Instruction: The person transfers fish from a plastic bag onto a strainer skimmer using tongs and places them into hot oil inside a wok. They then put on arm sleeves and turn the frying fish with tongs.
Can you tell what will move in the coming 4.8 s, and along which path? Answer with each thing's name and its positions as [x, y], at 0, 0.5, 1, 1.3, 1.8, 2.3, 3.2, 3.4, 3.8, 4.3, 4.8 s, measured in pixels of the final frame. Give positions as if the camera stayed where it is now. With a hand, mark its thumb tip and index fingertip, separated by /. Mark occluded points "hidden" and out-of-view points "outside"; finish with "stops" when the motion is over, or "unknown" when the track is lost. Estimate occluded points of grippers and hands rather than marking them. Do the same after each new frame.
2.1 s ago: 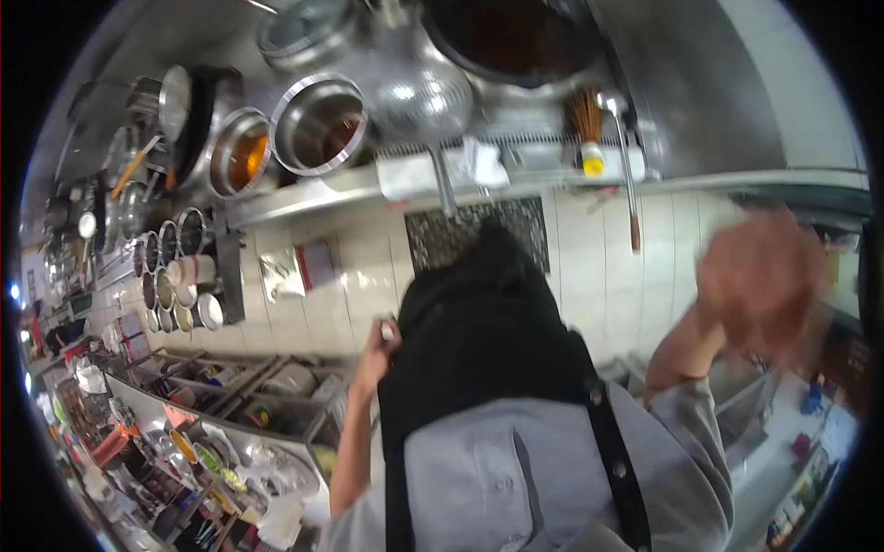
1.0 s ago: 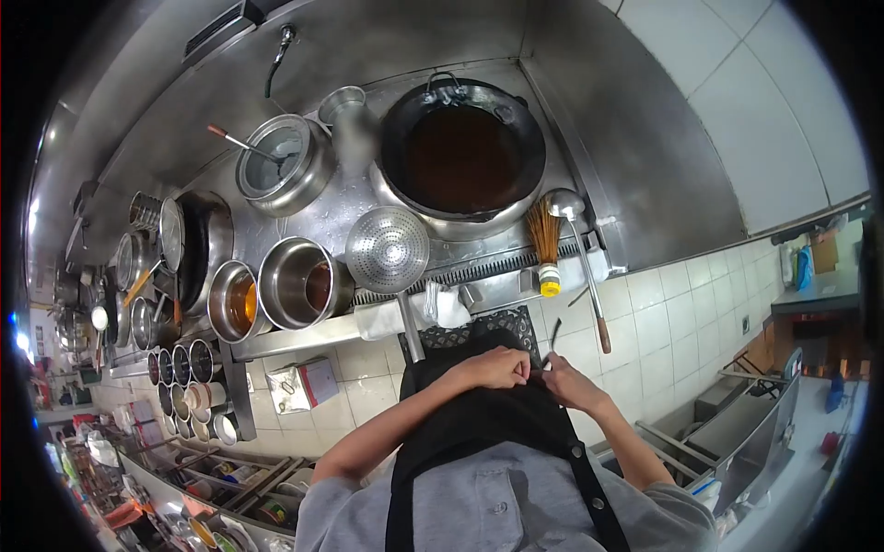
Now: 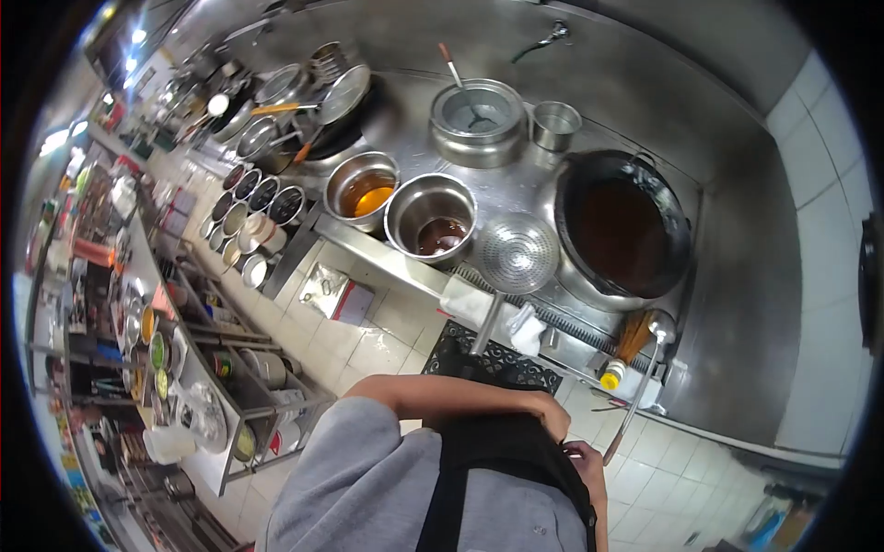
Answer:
left hand: [548, 454]/[547, 444] [563, 450]/[571, 441] [594, 375]/[610, 355] [748, 439]/[802, 393] [757, 336]/[802, 265] [590, 359]/[601, 347] [640, 331]/[650, 322] [589, 409]/[596, 413] [583, 434]/[589, 440] [574, 396]/[579, 399] [525, 395]/[532, 395]
right hand: [567, 456]/[564, 450] [576, 447]/[564, 453] [642, 428]/[642, 418] [842, 374]/[844, 330] [828, 328]/[820, 293] [577, 409]/[571, 410] [586, 378]/[591, 379] [584, 381]/[590, 382] [580, 384]/[583, 390] [546, 442]/[547, 442] [661, 434]/[658, 434]

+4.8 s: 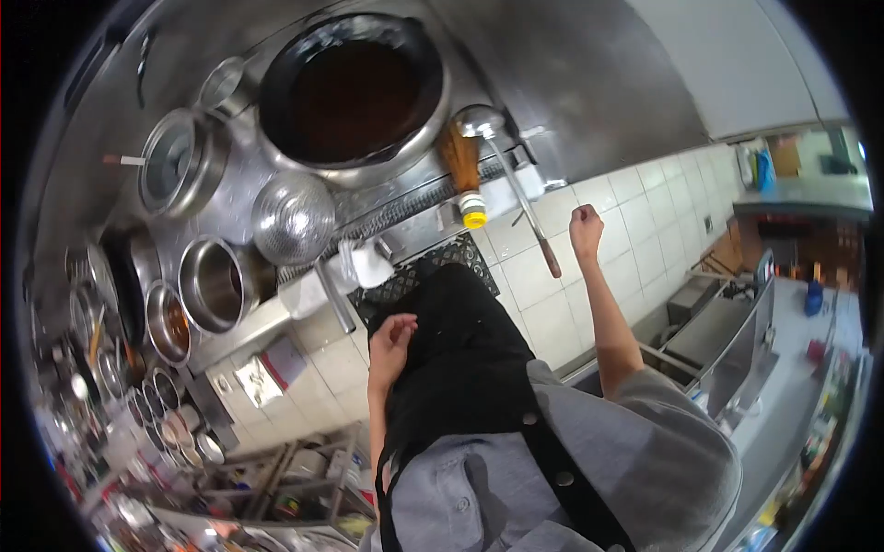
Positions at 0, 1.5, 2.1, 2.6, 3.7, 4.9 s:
long metal tongs: hidden [402, 263] [266, 467] [382, 375] hidden [303, 532]
left hand: [408, 327]/[413, 319] [394, 405]/[423, 330] [285, 444]/[284, 430] [397, 357]/[404, 351] [441, 279]/[448, 282] [304, 517]/[309, 510]
right hand: [577, 212]/[575, 212] [502, 374]/[510, 339] [322, 460]/[304, 446] [417, 388]/[425, 381] [448, 298]/[457, 302] [341, 536]/[342, 535]

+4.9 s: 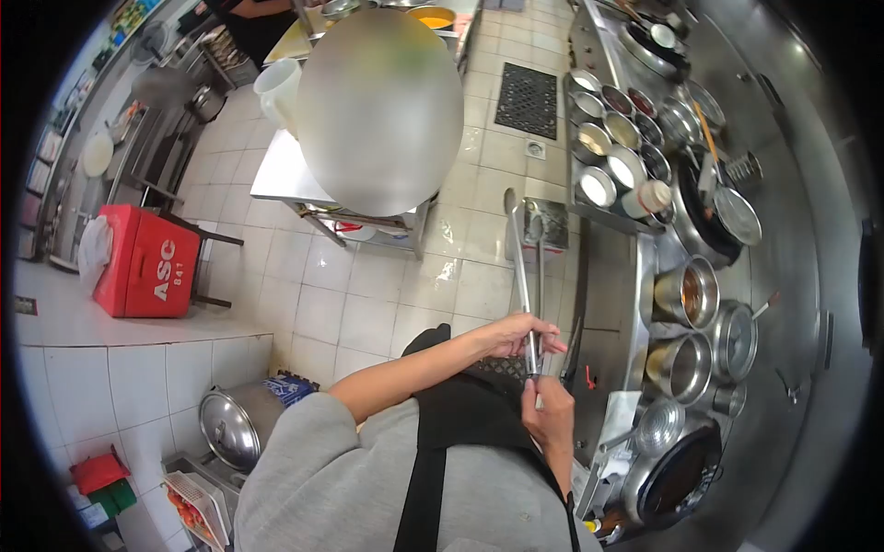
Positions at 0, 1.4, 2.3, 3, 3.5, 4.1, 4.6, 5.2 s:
long metal tongs: [529, 283] outside [493, 29] [387, 55] [447, 17] [451, 34] [405, 88] [379, 86]
clear plastic bag of fish: [375, 146] [375, 146] [375, 146] [374, 146] [357, 125] [366, 129] [361, 128] [358, 123]
left hand: [554, 322]/[555, 337] outside [507, 51]/[512, 50] [326, 85]/[318, 93] [275, 78]/[277, 81] [303, 86]/[303, 86] [306, 80]/[305, 78] [299, 84]/[300, 79]
right hand: [533, 385]/[537, 392] [493, 38]/[498, 39] [514, 61]/[515, 68] [402, 99]/[415, 97] [434, 59]/[436, 58] [444, 66]/[461, 72] [453, 94]/[451, 66] [407, 81]/[409, 75]

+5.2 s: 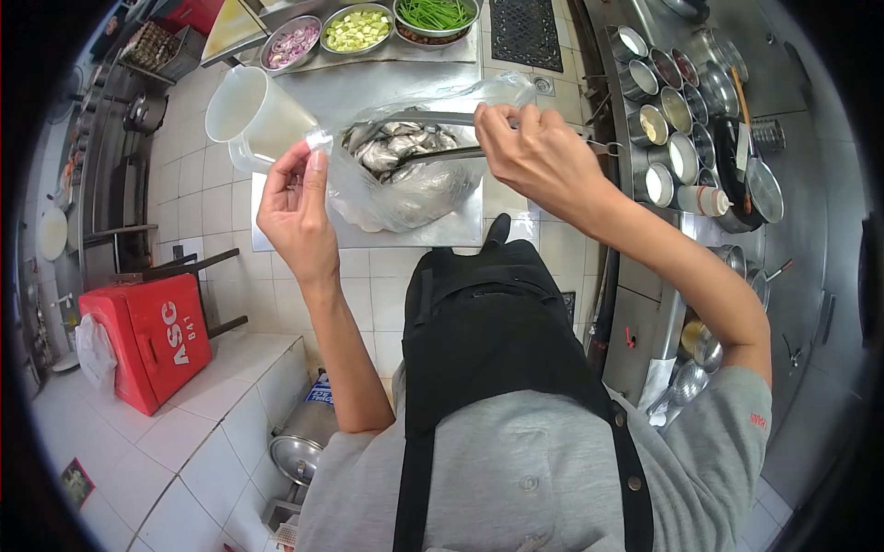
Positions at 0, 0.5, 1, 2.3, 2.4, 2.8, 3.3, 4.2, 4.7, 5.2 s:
long metal tongs: [467, 137] [458, 116] [466, 120] [436, 131] [428, 143] hidden hidden [471, 134] [464, 105] [461, 102]
perforated steel strainer skimmer: hidden hidden hidden [688, 383] [688, 383] [688, 383] [688, 385] [555, 526] [425, 352] [512, 201]
bunch of small silver fish: [398, 145] [395, 137] [371, 146] hidden hidden hidden hidden [426, 179] [421, 166] [401, 185]
left hand: [318, 157]/[311, 142] [300, 172]/[291, 159] [291, 186]/[285, 178] [512, 495]/[502, 502] [541, 501]/[533, 500] [634, 469]/[641, 469] [663, 406]/[655, 407] [590, 497]/[591, 492] [567, 483]/[536, 451] [560, 391]/[563, 354]
right hand: [518, 132]/[522, 121] [515, 113]/[506, 94] [519, 133]/[513, 92] [467, 105]/[439, 71] [463, 123]/[436, 89] [472, 247]/[441, 219] [445, 293]/[411, 272] [515, 120]/[519, 96] [514, 79]/[513, 75] [526, 80]/[512, 49]

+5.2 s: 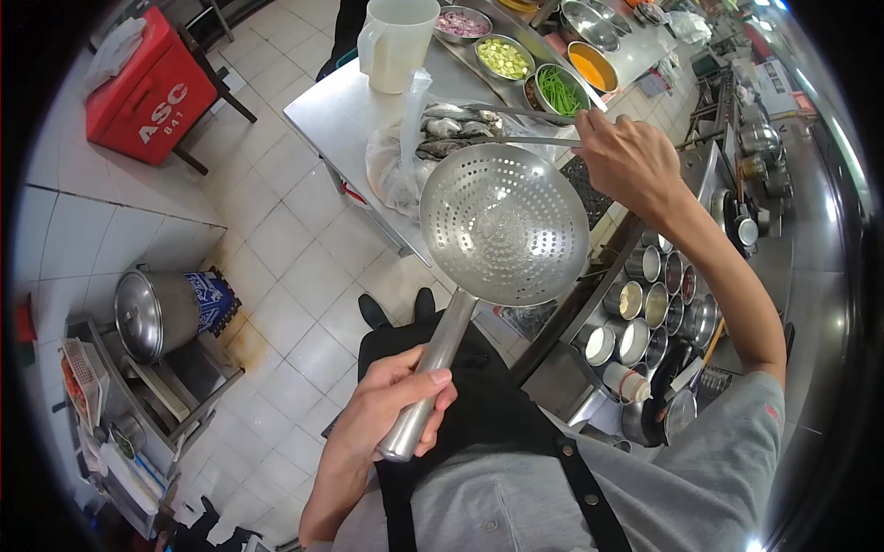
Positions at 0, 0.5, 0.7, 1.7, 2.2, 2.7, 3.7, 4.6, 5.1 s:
long metal tongs: [539, 127] [542, 126] [557, 122] [637, 198] [659, 285] outside outside outside outside
perforated steel strainer skimmer: [504, 225] [469, 203] [468, 201] [519, 187] [542, 234] [597, 451] [509, 534] [511, 521] [511, 521]
bunch of small silver fish: [460, 130] [465, 125] [470, 119] [523, 173] [542, 217] [611, 434] [512, 532] [512, 523] [512, 523]
left hand: [441, 370]/[458, 353] [425, 306]/[439, 310] [423, 292]/[433, 305] [474, 307]/[477, 265] [479, 350]/[482, 301] [516, 510]/[532, 472] [492, 540]/[492, 534] [413, 445]/[407, 443] [435, 487]/[438, 477]
right hand: [589, 148]/[597, 125] [628, 147]/[623, 129] [636, 152]/[637, 129] [695, 239]/[719, 229] [699, 336]/[720, 327] outside outside outside outside

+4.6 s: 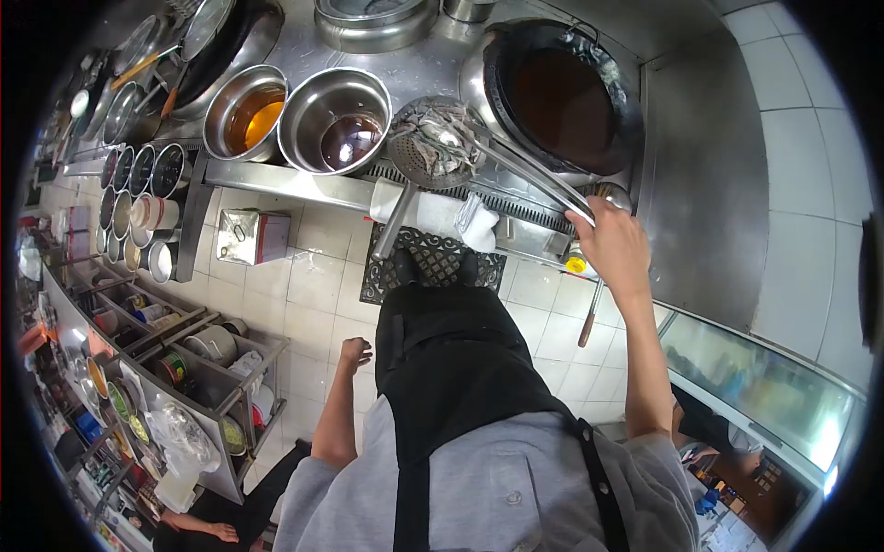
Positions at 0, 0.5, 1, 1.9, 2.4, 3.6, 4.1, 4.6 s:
long metal tongs: [525, 168] [522, 168] [544, 183] [543, 165] [516, 130] [575, 165] [609, 166] [649, 149]
small silver fish: hidden hidden hidden hidden hidden hidden [587, 96] [633, 79]
left hand: [363, 340]/[368, 341] [401, 299]/[395, 290] [397, 343]/[396, 332] [398, 310]/[401, 303] [464, 281]/[463, 282] [527, 263]/[533, 261] [487, 292]/[482, 300] [469, 297]/[467, 278]
right hand: [578, 215]/[597, 214] [563, 201]/[578, 194] [577, 208]/[589, 208] [585, 203]/[599, 203] [539, 148]/[553, 145] [606, 206]/[615, 197] [617, 218]/[625, 217] [663, 215]/[667, 225]

